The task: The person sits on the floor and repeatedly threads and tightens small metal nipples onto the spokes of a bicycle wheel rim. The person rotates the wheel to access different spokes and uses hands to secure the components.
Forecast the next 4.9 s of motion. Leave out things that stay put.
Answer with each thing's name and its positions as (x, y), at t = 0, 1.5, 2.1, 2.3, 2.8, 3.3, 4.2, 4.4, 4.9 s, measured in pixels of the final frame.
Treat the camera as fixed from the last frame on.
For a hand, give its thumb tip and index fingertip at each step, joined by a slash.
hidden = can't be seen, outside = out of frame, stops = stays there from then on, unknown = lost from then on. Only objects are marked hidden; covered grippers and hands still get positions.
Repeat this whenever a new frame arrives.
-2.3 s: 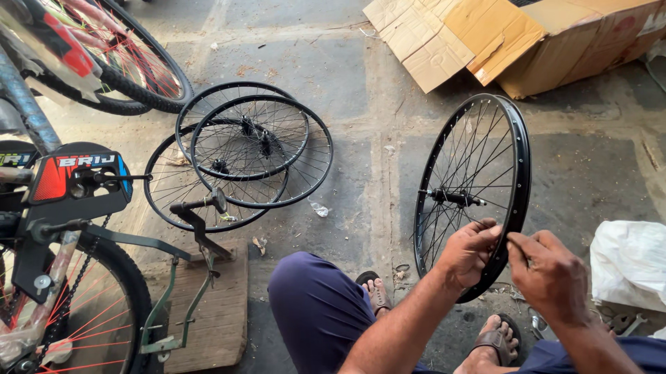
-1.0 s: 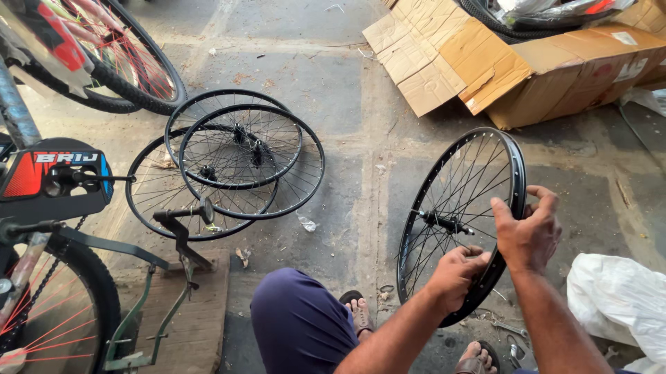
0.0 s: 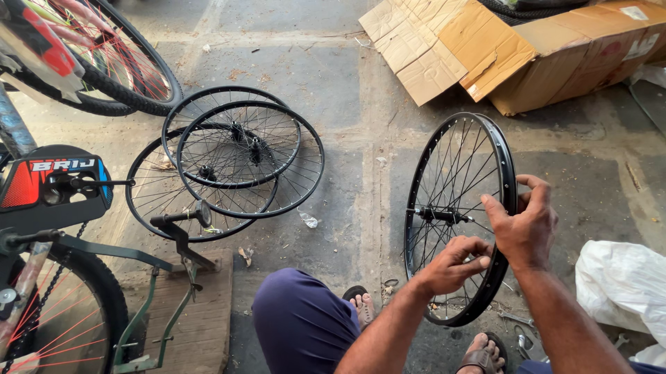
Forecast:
black spoked bicycle wheel: (459, 218) (459, 210) (467, 218) (467, 219) (462, 218) (468, 217) (474, 220) stops
left hand: (488, 263)/(490, 261) (461, 247)/(454, 241) (496, 247)/(497, 247) (502, 253)/(502, 252) (487, 257)/(488, 253) (485, 261)/(486, 256) (498, 259)/(499, 257) (501, 260)/(503, 257) (507, 261)/(509, 256)
right hand: (486, 197)/(518, 182) (487, 181)/(521, 169) (536, 230)/(527, 230) (518, 244)/(512, 245) (519, 315)/(513, 306) (501, 281)/(506, 273) (507, 279)/(513, 273) (511, 281)/(519, 275) (517, 279)/(525, 277)

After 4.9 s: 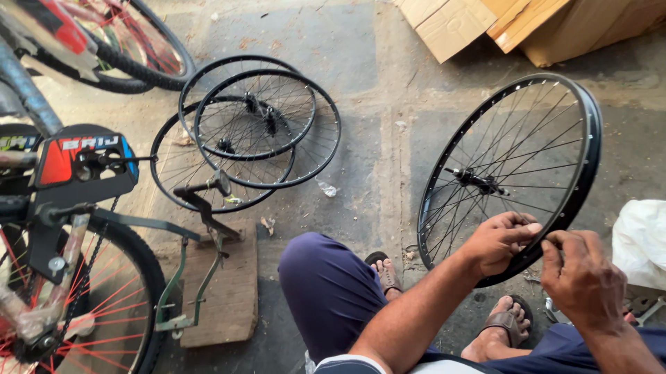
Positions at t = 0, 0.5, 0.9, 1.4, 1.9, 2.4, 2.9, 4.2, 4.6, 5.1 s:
black spoked bicycle wheel: (505, 181) (502, 174) (503, 178) (495, 184) (489, 183) (495, 175) (486, 181) (474, 166) (489, 167) (496, 165)
left hand: (535, 225)/(537, 220) (553, 224)/(558, 217) (532, 229)/(533, 218) (510, 231)/(509, 220) (500, 228)/(501, 216) (511, 225)/(513, 216) (498, 223)/(498, 213) (441, 193)/(438, 196) (464, 188)/(471, 187) (464, 175)/(472, 184)
right hand: (545, 243)/(554, 240) (569, 247)/(567, 243) (547, 245)/(554, 242) (538, 297)/(528, 287) (519, 298)/(508, 301) (520, 299)/(509, 305) (539, 329)/(524, 302) (511, 140)/(511, 132) (538, 146)/(543, 137) (558, 140)/(563, 131)

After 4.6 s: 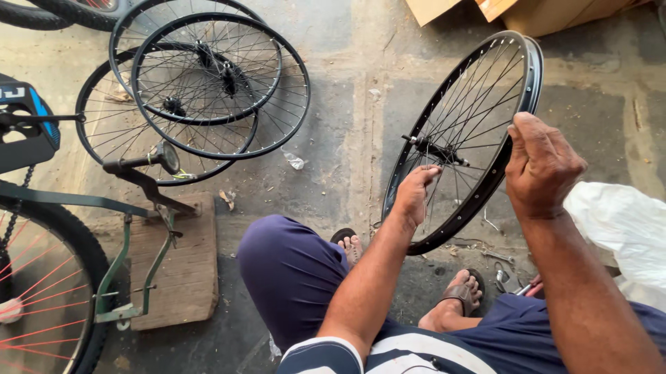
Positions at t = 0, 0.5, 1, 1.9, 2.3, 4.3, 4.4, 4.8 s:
black spoked bicycle wheel: (461, 145) (467, 144) (469, 140) (473, 152) (469, 153) hidden (455, 221) (438, 226)
left hand: (434, 165)/(441, 163) (435, 151)/(441, 161) (433, 192)/(417, 179) (468, 215)/(465, 212) (466, 212)/(462, 209) unknown
right hand: (513, 128)/(520, 120) (532, 122)/(538, 114) (533, 122)/(538, 112) (512, 241)/(509, 233) (479, 238)/(483, 230) (474, 274)/(474, 258) (456, 285)/(457, 275) (444, 291)/(443, 288)

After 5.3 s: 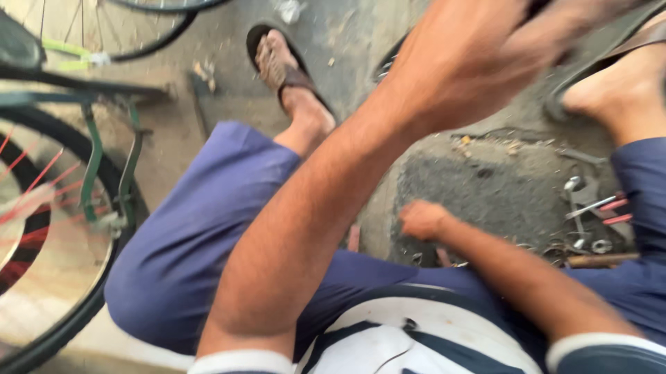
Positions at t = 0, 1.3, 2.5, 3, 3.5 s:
black spoked bicycle wheel: (489, 26) outside outside outside outside
left hand: (589, 22)/(610, 2) outside outside outside (151, 14)/(168, 2)
right hand: (418, 233)/(418, 230) outside (521, 223)/(540, 219) (447, 278)/(457, 269) (518, 276)/(529, 265)

